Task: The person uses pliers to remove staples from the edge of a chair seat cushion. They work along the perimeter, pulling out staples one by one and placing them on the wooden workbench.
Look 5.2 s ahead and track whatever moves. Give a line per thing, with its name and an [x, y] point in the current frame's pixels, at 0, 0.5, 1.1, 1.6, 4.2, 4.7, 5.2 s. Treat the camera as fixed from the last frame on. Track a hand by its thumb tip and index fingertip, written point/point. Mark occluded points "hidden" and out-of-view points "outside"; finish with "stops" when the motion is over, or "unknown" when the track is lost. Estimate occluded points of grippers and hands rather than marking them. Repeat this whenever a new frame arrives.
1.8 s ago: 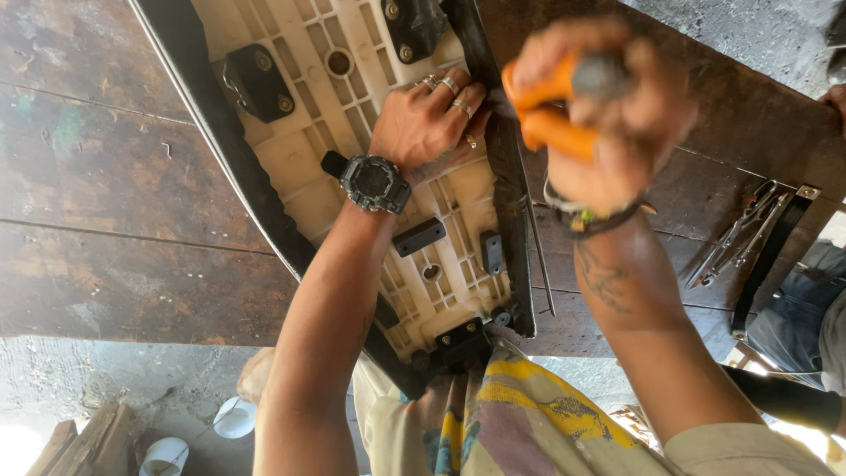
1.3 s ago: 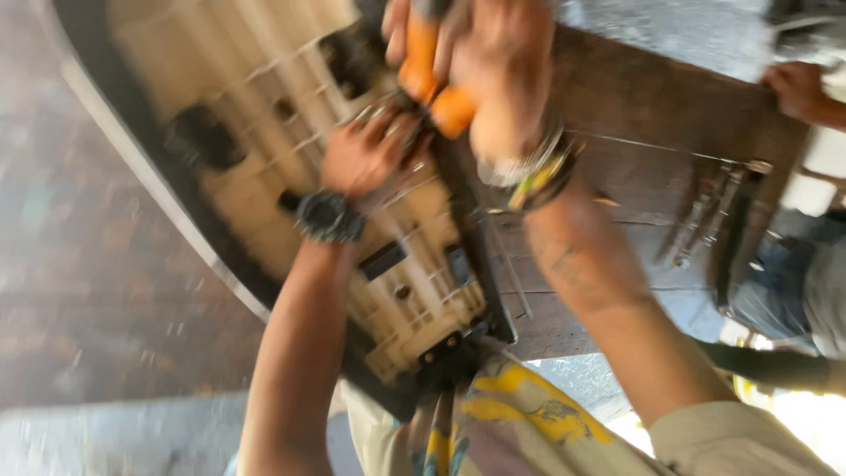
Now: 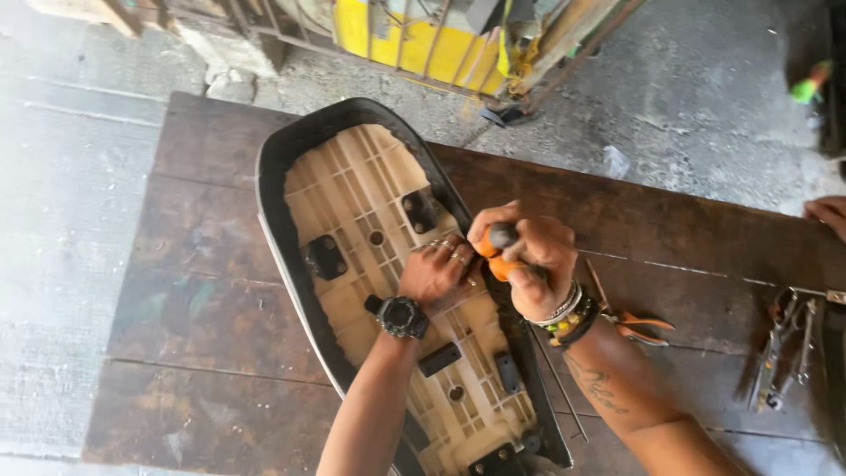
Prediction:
orange-handled pliers with grey grip ends: [497, 254] [522, 201] [568, 238] [560, 245] hidden [525, 271] [499, 220]
left hand: [474, 264]/[468, 248] [479, 262]/[470, 247] [488, 267]/[480, 250] [482, 246]/[474, 268] [489, 278]/[468, 227] [496, 275]/[481, 243] [493, 271]/[472, 237]
right hand: [506, 250]/[505, 250] [568, 167]/[528, 164] [655, 253]/[599, 249] [638, 268]/[589, 256] unknown

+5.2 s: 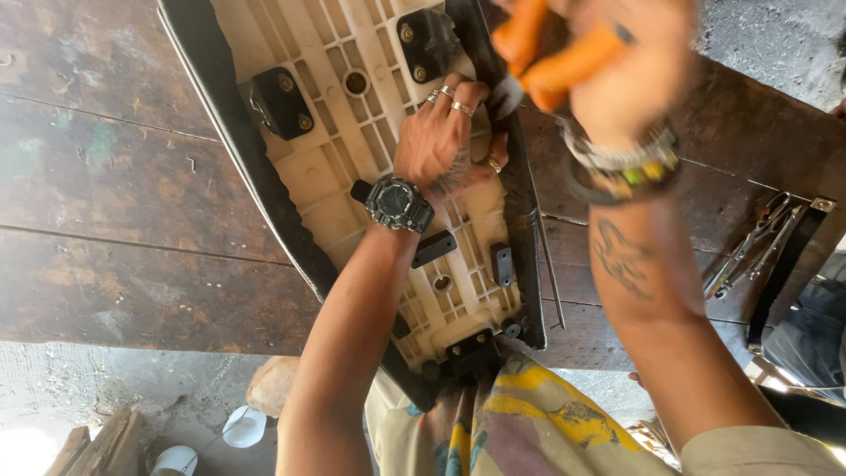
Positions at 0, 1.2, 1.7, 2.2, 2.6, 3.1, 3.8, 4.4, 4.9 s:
orange-handled pliers with grey grip ends: [545, 59] hidden [577, 125] [620, 44] [621, 180] [615, 193] [615, 193] [615, 193] [623, 176]
left hand: [498, 139]/[479, 89] [492, 135]/[470, 104] [492, 141]/[477, 105] [473, 158]/[463, 100] [473, 130]/[477, 112] [463, 125]/[471, 119] [465, 127]/[478, 115] [471, 131]/[475, 116] [475, 133]/[470, 98]

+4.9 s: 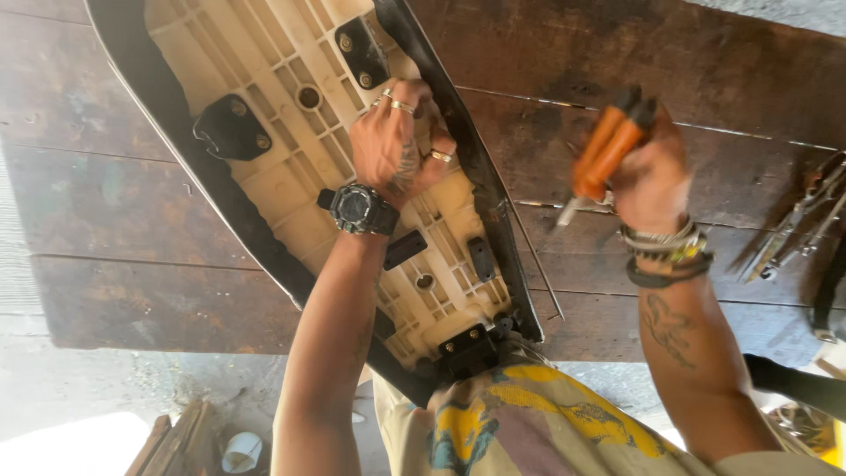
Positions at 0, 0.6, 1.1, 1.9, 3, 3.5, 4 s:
orange-handled pliers with grey grip ends: [604, 156] [524, 65] [499, 86] [510, 90] outside stops
black seat cushion with beige plastic base: [336, 145] [337, 147] [362, 133] [360, 135] [341, 137] stops
left hand: [437, 129]/[422, 95] [441, 142]/[432, 99] [474, 118]/[456, 85] [470, 139]/[454, 89] outside outside outside
right hand: [631, 138]/[614, 105] [540, 69]/outside [505, 91]/[539, 20] [509, 54]/[506, 26] outside unknown

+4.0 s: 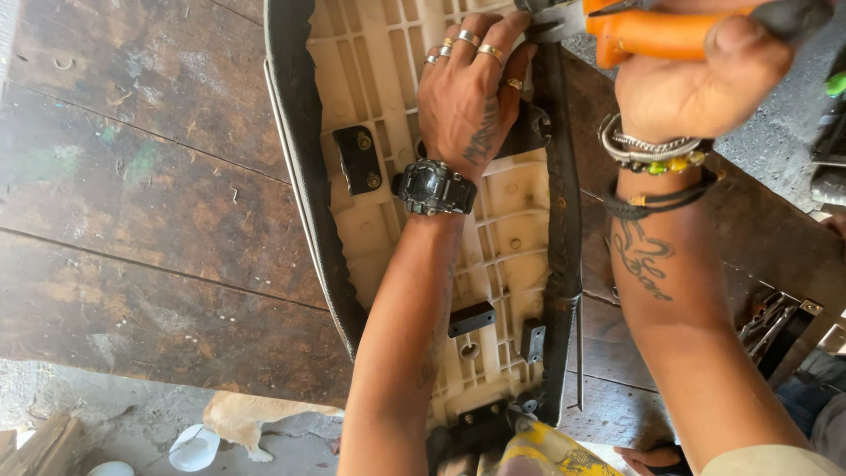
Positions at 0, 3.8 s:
right hand: [756, 21]/[752, 10] [761, 22]/[701, 37]

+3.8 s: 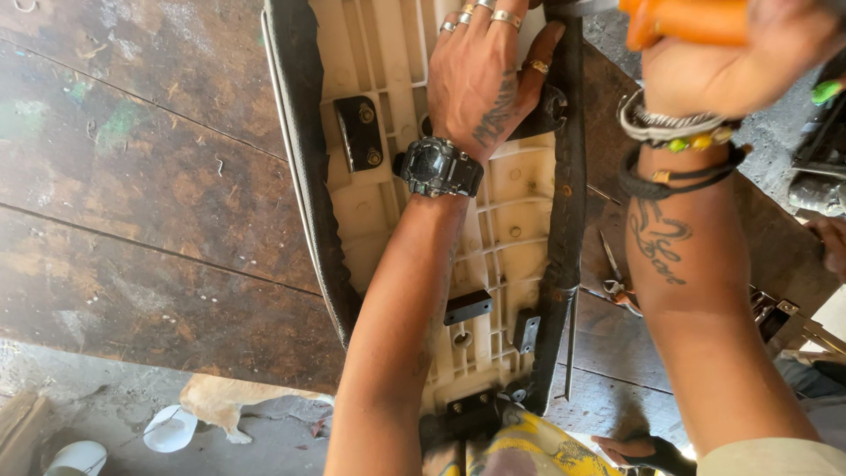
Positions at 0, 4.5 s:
orange-handled pliers with grey grip ends: [668, 16] [700, 286]
black seat cushion with beige plastic base: [443, 169] [470, 231]
left hand: [550, 27]/outside [462, 231]/[416, 149]
right hand: [784, 12]/[719, 26] [756, 242]/[715, 233]

